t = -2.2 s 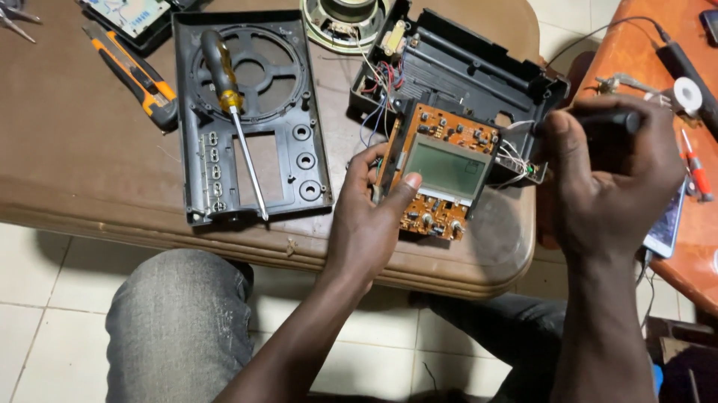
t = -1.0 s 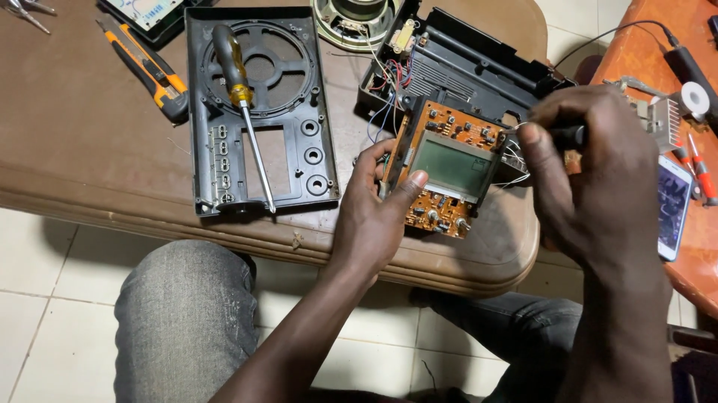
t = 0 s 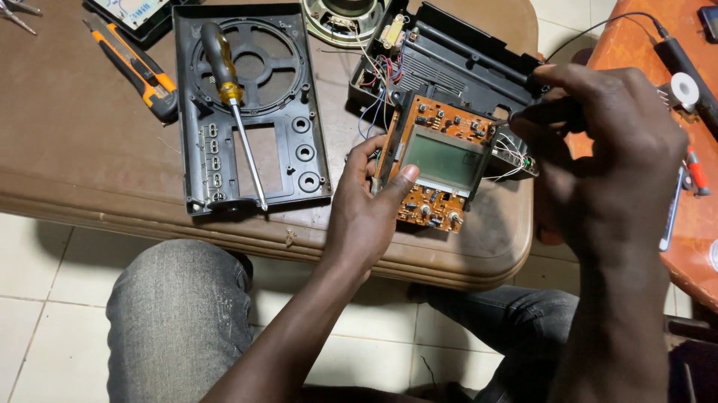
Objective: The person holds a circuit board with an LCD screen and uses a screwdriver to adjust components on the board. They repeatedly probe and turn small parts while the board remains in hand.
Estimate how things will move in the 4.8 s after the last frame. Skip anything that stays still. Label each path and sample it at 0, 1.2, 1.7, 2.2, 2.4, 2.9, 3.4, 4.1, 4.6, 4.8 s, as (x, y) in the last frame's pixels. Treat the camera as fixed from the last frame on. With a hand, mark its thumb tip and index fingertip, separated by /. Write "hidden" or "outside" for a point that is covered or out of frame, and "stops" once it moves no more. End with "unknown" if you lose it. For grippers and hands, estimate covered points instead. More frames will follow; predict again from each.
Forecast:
orange circuit board with LCD screen: (442, 161) (440, 162) (439, 163) (440, 162) (439, 163) (439, 163) (431, 163) (386, 168) (391, 168) (400, 166)
black-handled screwdriver: (541, 114) (537, 110) (540, 104) (540, 108) (545, 103) (549, 104) (544, 99) (615, 99) stops
left hand: (410, 167)/(384, 135) (411, 167)/(382, 133) (412, 169)/(388, 136) (411, 169)/(387, 137) (410, 169)/(388, 137) (410, 169)/(387, 135) (403, 167)/(381, 135) (368, 174)/(341, 142) (374, 176)/(345, 142) (384, 176)/(355, 141)
right hand: (526, 122)/(540, 77) (535, 86)/(566, 58) (541, 95)/(572, 71) (550, 88)/(582, 70) (559, 85)/(604, 61) (570, 86)/(598, 66) (562, 83)/(580, 61) (562, 110)/(555, 99) (549, 129)/(559, 93) (565, 127)/(580, 81)

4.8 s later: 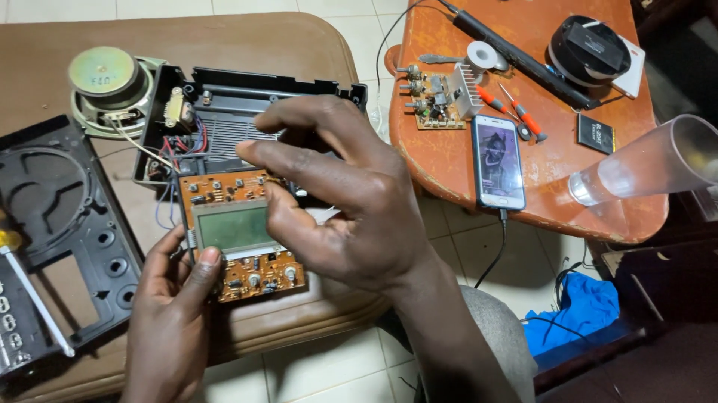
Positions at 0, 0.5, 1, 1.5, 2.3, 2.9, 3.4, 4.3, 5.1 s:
orange circuit board with LCD screen: (239, 231) (257, 225) (265, 221) (261, 218) (267, 218) (265, 217) (264, 218) (267, 216) (270, 214)
black-handled screwdriver: (295, 143) (309, 135) (320, 129) (319, 165) (323, 155) (319, 156) (313, 155) (320, 152) (335, 163)
left hand: (210, 254)/(186, 223) (225, 247)/(205, 217) (229, 240)/(207, 208) (225, 236)/(204, 206) (229, 236)/(209, 206) (233, 236)/(213, 203) (233, 234)/(215, 204) (233, 234)/(215, 202) (231, 234)/(209, 203)
right hand: (274, 180)/(244, 144) (271, 171)/(258, 135) (321, 127)/(335, 85) (289, 168)/(296, 161) (305, 165)/(309, 158) (300, 160)/(306, 166) (299, 164)/(301, 164) (310, 163)/(304, 159) (331, 142)/(325, 146)

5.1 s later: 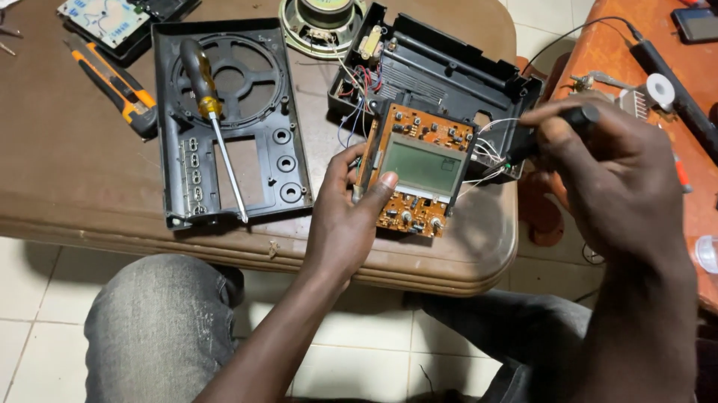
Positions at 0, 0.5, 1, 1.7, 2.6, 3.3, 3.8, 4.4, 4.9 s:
orange circuit board with LCD screen: (423, 169) (419, 166) (421, 164) (425, 163) (427, 158) stops
black-handled screwdriver: (534, 141) (502, 220) (496, 216) (478, 223) (496, 207) (472, 210) (485, 215) (541, 229) (566, 239)
left hand: (390, 174)/(363, 140) (388, 171)/(362, 141) (388, 171)/(365, 139) (390, 168)/(367, 138) (397, 163)/(373, 136) (397, 163)/(372, 134) (396, 163)/(373, 134) (398, 161)/(375, 134) (401, 166)/(371, 139)
right hand: (547, 119)/(528, 122) (481, 215)/(503, 206) (472, 208)/(496, 201) (459, 220)/(469, 225) (469, 183)/(504, 191) (476, 207)/(477, 212) (483, 223)/(475, 210) (505, 232)/(539, 220) unknown

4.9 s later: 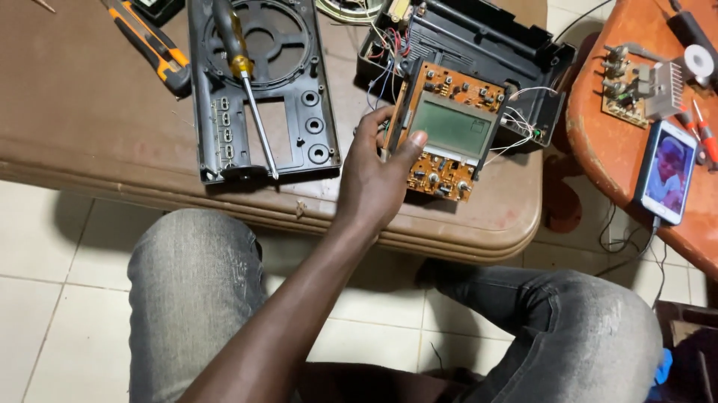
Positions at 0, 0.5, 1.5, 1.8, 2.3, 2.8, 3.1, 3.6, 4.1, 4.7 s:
black-handled screwdriver: (594, 211) (622, 222) (495, 187) (497, 188) (495, 188) (497, 187) (501, 190) (540, 176) (597, 112) (588, 50)

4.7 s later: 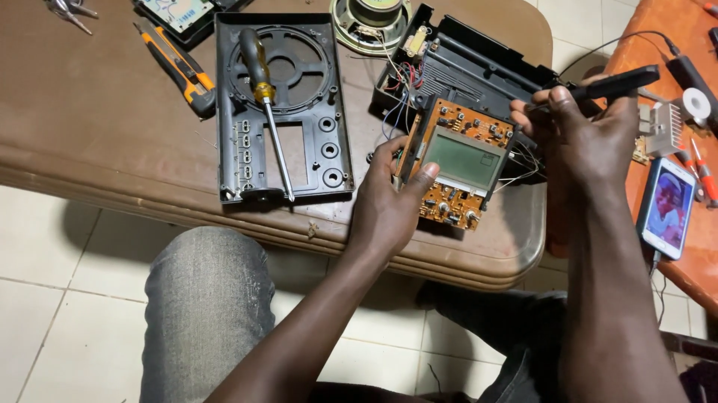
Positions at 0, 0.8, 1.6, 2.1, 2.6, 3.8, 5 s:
black-handled screwdriver: (595, 90) (529, 216) (490, 206) (487, 210) (490, 203) (481, 200) (489, 194)
left hand: (432, 164)/(405, 137) (428, 165)/(404, 139) (412, 152)/(401, 140) (407, 150)/(400, 140) (407, 152)/(402, 140) (410, 150)/(405, 138) (411, 148)/(404, 135)
right hand: (557, 91)/(581, 90) (500, 207)/(502, 196) (465, 206)/(494, 192) (460, 201)/(497, 200) (464, 200)/(512, 183) (466, 197)/(464, 159) (465, 200)/(498, 168)

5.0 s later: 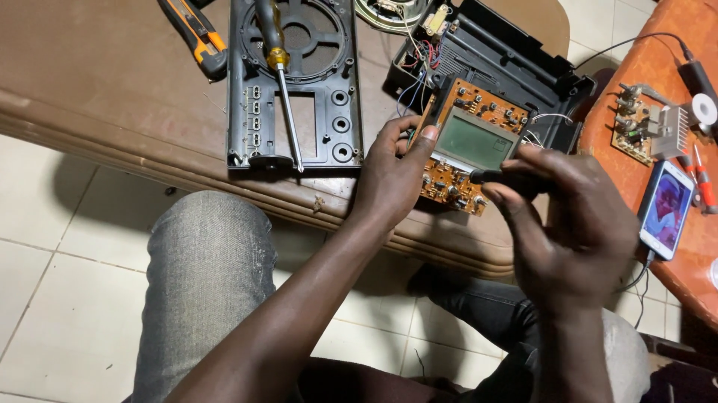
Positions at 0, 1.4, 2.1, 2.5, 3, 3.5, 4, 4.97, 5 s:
right hand: (485, 184)/(524, 152) (496, 189)/(515, 174) (507, 203)/(535, 168) (503, 191)/(525, 177) (520, 187)/(540, 159) (539, 190)/(534, 167) (510, 187)/(531, 168) (508, 179)/(530, 163) (510, 179)/(529, 161)

